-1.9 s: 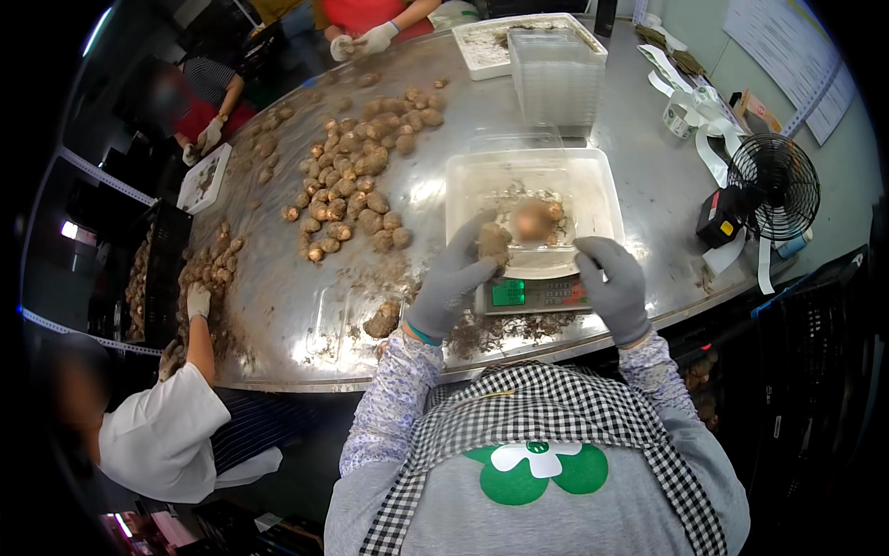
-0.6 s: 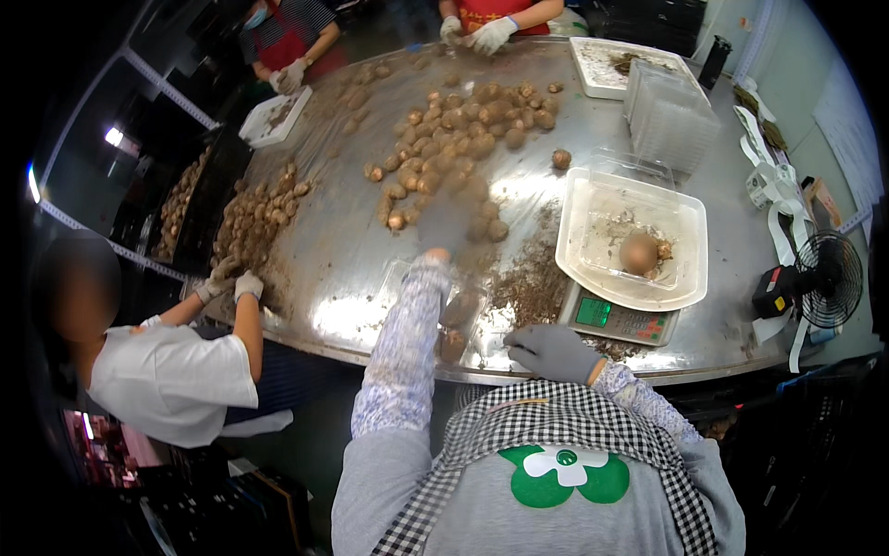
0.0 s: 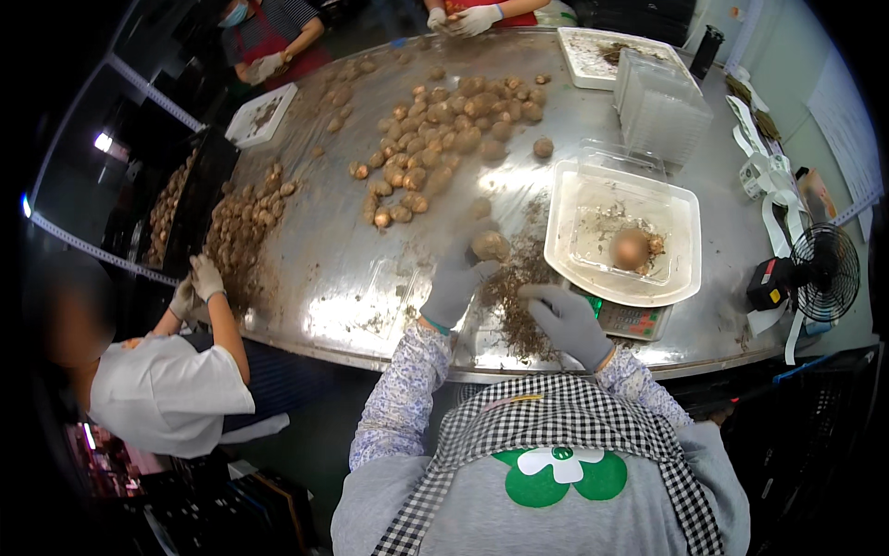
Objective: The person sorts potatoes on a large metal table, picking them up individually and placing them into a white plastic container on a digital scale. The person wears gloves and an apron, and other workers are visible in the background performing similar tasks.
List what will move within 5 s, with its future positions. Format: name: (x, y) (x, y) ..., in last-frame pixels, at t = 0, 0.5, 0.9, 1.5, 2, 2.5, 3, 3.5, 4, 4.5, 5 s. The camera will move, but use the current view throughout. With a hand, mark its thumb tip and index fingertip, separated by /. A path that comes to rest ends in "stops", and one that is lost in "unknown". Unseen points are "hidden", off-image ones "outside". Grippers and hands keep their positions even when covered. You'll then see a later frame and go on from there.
oval brown potato: (489, 246) (502, 298) (474, 309) (456, 324) (436, 308) (437, 300) stops
small round brown potato: hidden (464, 224) (464, 224) (464, 224) (464, 224) (464, 224) (472, 235) (509, 289) (484, 309) (453, 300) hidden
small round brown potato: (485, 229) (485, 229) (485, 229) (485, 229) (485, 229) (485, 229) (485, 229) (485, 229) (466, 236) (397, 299) hidden
left hand: (496, 265)/(488, 223) (508, 315)/(496, 273) (477, 315)/(480, 288) (474, 320)/(483, 305) (425, 316)/(426, 297) (445, 251)/(435, 227) (474, 243)/(483, 221) (475, 229)/(467, 216) (465, 235)/(473, 218) (402, 301)/(400, 286) (478, 213)/(473, 191)
right hand: (532, 306)/(526, 295) (518, 311)/(520, 287) (520, 310)/(528, 314) (479, 316)/(471, 294) (493, 290)/(482, 294) (488, 307)/(491, 316) (515, 295)/(513, 286) (496, 301)/(507, 271) (473, 326)/(478, 291) (465, 318)/(466, 290) (473, 341)/(466, 327)

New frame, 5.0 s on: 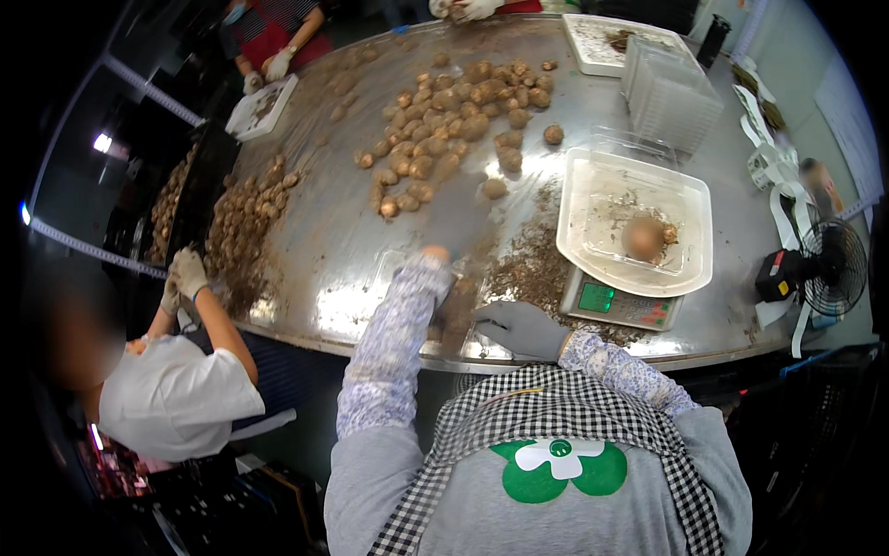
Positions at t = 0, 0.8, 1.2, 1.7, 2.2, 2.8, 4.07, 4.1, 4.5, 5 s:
small round tan potato: (493, 188) (545, 257) (584, 289) (587, 295) hidden hidden hidden hidden hidden hidden
rough elongated potato: hidden hidden hidden hidden hidden hidden (542, 294) (542, 294) (560, 280) (604, 219)
potato with pale orange tip: hidden hidden hidden hidden hidden hidden (497, 322) (499, 323) (496, 330) (519, 315)
left hand: (487, 202)/(481, 179) (535, 264)/(548, 238) (577, 300)/(579, 264) (588, 313)/(582, 273) (447, 309)/(434, 296) (405, 220)/(388, 193) (509, 330)/(518, 318) (511, 330)/(519, 319) (512, 337)/(512, 301) (518, 316)/(517, 274)
right hand: (484, 332)/(476, 318) (555, 308)/(551, 299) (592, 330)/(587, 323) (603, 314)/(597, 305) (547, 337)/(546, 334) (545, 340)/(546, 338) (553, 319)/(534, 277) (553, 319)/(534, 277) (577, 282)/(560, 273) (577, 291)/(577, 265)

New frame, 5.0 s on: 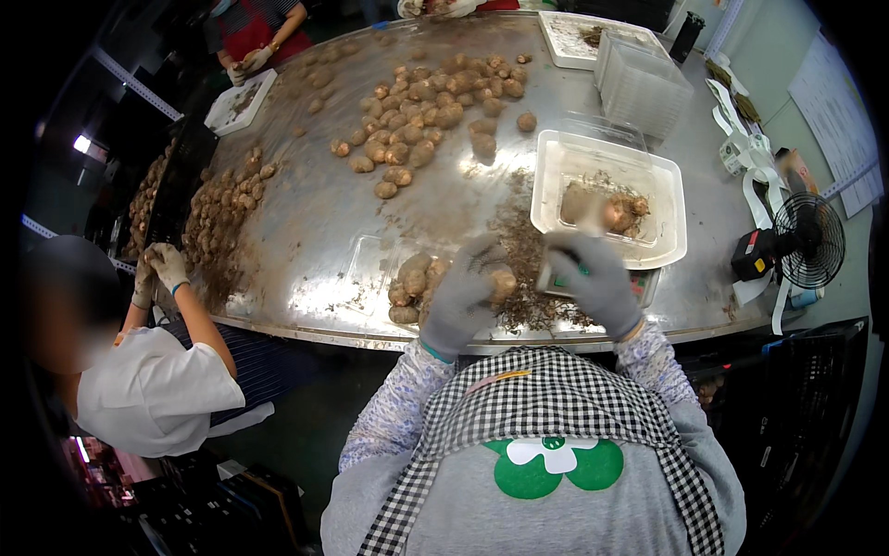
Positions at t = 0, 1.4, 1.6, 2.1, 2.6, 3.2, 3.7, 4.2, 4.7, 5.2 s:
potato with pale orange tip: (499, 284) (426, 263) stops
large muddy potato with pale tip: hidden hidden hidden hidden (481, 232) (524, 262) (607, 199) (625, 180) stops
small oval tan potato: hidden hidden hidden hidden (468, 267) (492, 314) (517, 283) (541, 253) (510, 265) (409, 299)
left hand: (497, 288)/(495, 247) (438, 280)/(420, 259) (394, 218)/(380, 195) (420, 168)/(409, 161) (493, 284)/(481, 219) (514, 313)/(515, 265) (576, 205)/(567, 177) (551, 254)/(547, 215) (494, 276)/(487, 256) (414, 302)/(399, 286)
right hand: (555, 261)/(554, 236) (488, 289)/(483, 278) (500, 285)/(495, 277) (512, 290)/(504, 283) (508, 253)/(512, 209) (537, 273)/(528, 236) (615, 254)/(615, 237) (538, 273)/(553, 225) (530, 260)/(508, 261) (493, 288)/(488, 302)

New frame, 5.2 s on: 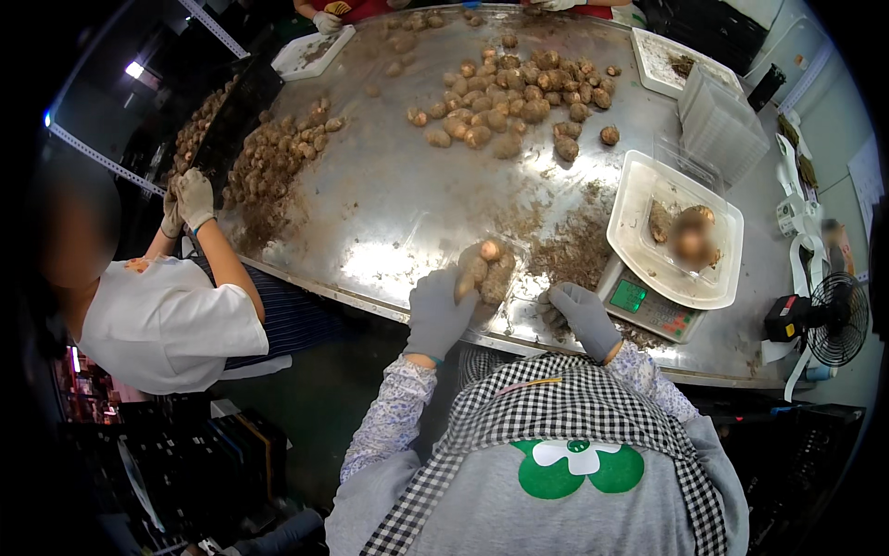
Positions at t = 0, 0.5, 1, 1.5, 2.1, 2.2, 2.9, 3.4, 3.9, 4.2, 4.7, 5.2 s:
clear plastic clamshell box: (461, 264) (461, 264) (461, 264) (461, 264) (461, 264) (461, 264) (454, 264) (424, 258) (444, 252) stops
plump tan potato: hidden hidden (509, 132) (553, 247) (465, 289) (469, 275) stops
left hand: (470, 288)/(457, 270) (477, 152)/(468, 126) (508, 165)/(505, 151) (525, 244)/(547, 241) (458, 299)/(432, 282) (443, 288)/(412, 271) (419, 295)/(419, 288) (380, 269)/(382, 264) (486, 164)/(473, 136) (529, 149)/(504, 112) (522, 141)/(512, 134) (557, 219)/(580, 208)
right hand: (552, 292)/(543, 305) (564, 299)/(557, 307) (569, 291)/(558, 294) (551, 257)/(556, 225) (542, 290)/(535, 279) (546, 282)/(538, 271) (514, 253)/(513, 246) (535, 314)/(529, 303) (539, 320)/(536, 314) (557, 311)/(554, 307) (548, 306)/(547, 299) (619, 255)/(619, 233)

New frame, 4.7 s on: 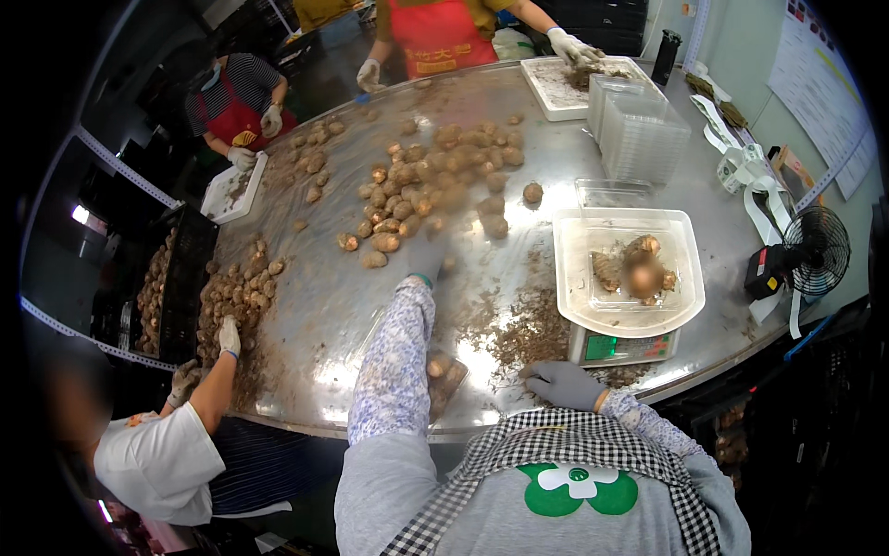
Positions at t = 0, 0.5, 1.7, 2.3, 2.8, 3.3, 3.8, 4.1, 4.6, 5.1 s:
small potato with orange patch: hidden (518, 317) hidden (616, 251) stops
small knobbly potato: hidden (504, 299) (589, 324) (609, 297) stops
large oval tan potato: hidden (494, 352) (571, 381) (565, 344) (586, 337) (577, 339) (585, 345) (580, 350) (602, 283) (624, 276)
left hand: (449, 234)/(438, 228) (502, 322)/(521, 295) (584, 330)/(601, 328) (574, 339)/(561, 299) (558, 327)/(580, 320) (578, 364)/(566, 317) (574, 361)/(570, 321) (574, 364)/(582, 338) (612, 294)/(587, 271) (517, 291)/(513, 286)
right hand: (528, 384)/(525, 376) (572, 327)/(566, 306) (612, 344)/(611, 301) (601, 350)/(603, 306) (591, 361)/(592, 316) (596, 352)/(591, 313) (591, 358)/(589, 322) (598, 347)/(590, 332) (677, 299)/(650, 304) (698, 309)/(672, 314)

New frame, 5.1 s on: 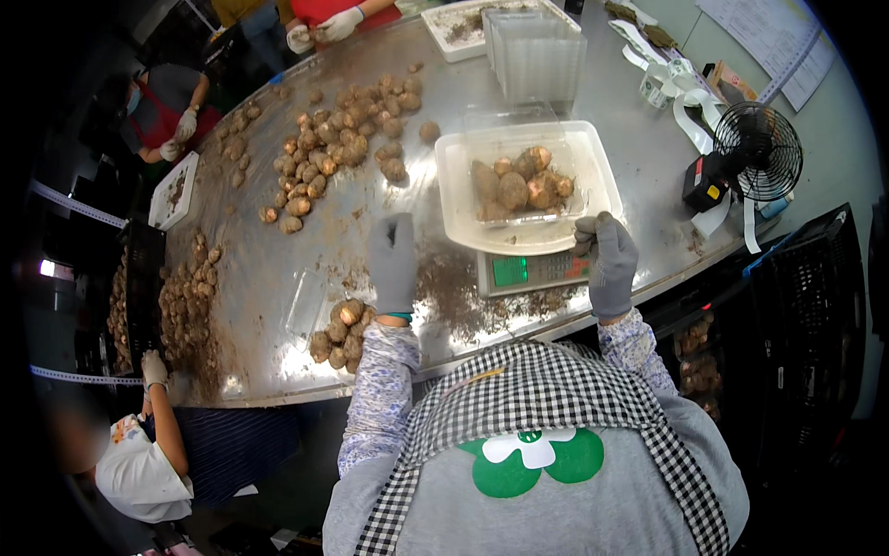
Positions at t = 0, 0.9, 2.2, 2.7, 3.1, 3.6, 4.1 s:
large dark oval potato: hidden hidden (439, 237) (488, 271) (533, 231) (492, 164) (492, 164)
ringed orange-brown potato: hidden hidden (435, 287) (478, 315) (456, 308) (445, 308) (460, 313)
left hand: (406, 224)/(405, 221) (402, 242)/(402, 244) (427, 240)/(449, 228) (462, 244)/(503, 257) (465, 287)/(472, 264) (458, 303)/(454, 270) (467, 314)/(471, 284)
right hand: (607, 216)/(580, 226) (632, 214)/(613, 215) (521, 230)/(512, 218) (494, 302)/(486, 236) (524, 252)/(535, 210) (529, 161)/(533, 142) (499, 331)/(497, 309)

